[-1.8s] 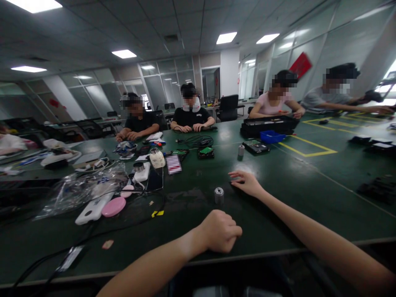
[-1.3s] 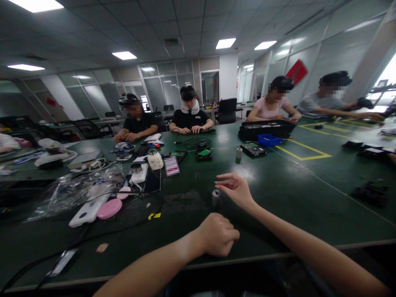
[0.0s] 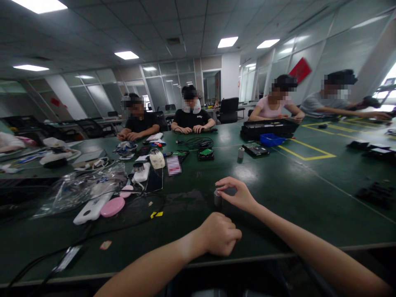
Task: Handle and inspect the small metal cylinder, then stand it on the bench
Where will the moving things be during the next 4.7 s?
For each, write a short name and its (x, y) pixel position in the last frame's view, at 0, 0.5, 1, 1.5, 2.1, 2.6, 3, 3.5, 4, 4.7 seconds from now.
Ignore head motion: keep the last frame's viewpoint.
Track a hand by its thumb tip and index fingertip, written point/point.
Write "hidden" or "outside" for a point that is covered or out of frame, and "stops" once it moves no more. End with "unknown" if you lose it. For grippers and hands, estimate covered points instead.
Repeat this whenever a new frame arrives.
right hand: (220, 192)/(217, 186) (230, 186)/(227, 178) (228, 184)/(227, 175) (221, 192)/(219, 185) (222, 193)/(218, 181) (222, 194)/(218, 179) (225, 188)/(224, 171) (231, 189)/(227, 171) (226, 188)/(231, 162) (220, 193)/(219, 167)

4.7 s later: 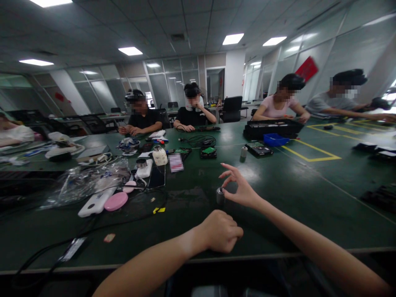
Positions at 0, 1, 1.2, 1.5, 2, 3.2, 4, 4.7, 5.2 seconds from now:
right hand: (224, 191)/(223, 165) (224, 190)/(224, 163) (229, 184)/(231, 159) (235, 185)/(232, 164) (235, 187)/(232, 165) (224, 191)/(225, 163) (231, 191)/(226, 169) (228, 188)/(221, 171) (231, 185)/(225, 168)

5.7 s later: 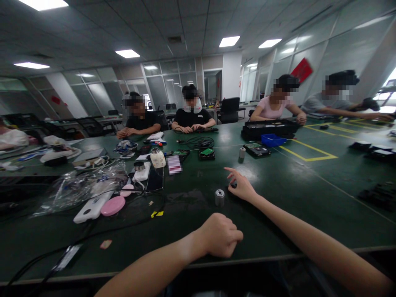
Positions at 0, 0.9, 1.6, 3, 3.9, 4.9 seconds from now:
small silver metal cylinder: (220, 197) (220, 197) (220, 197) (220, 197) (220, 197) (213, 178)
left hand: (235, 241)/(234, 242) (235, 241)/(234, 242) (234, 241)/(234, 242) (234, 241)/(234, 242) (234, 239)/(233, 240) (217, 186)/(215, 182)
right hand: (231, 186)/(225, 169) (223, 186)/(228, 167) (220, 192)/(223, 171) (227, 202)/(217, 187) (222, 193)/(225, 171) (215, 175)/(211, 172)

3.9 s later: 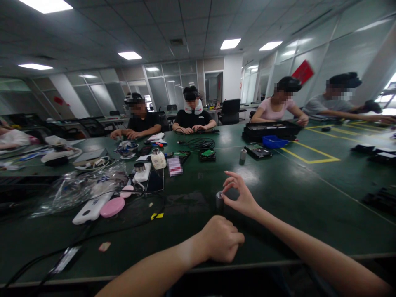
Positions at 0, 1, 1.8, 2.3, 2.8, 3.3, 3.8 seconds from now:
small silver metal cylinder: (220, 200) (214, 178) (213, 174) (213, 172) (212, 171) (212, 165) (213, 164)
left hand: (236, 243)/(235, 244) (218, 188)/(216, 184) (216, 178)/(216, 174) (215, 180)/(215, 171) (214, 177)/(215, 170) (214, 176)/(213, 168) (215, 166)/(216, 165)
right hand: (223, 196)/(226, 173) (216, 177)/(212, 174) (217, 162)/(217, 164) (220, 169)/(216, 167) (217, 161)/(215, 159) (215, 165)/(211, 160) (215, 175)/(210, 168)

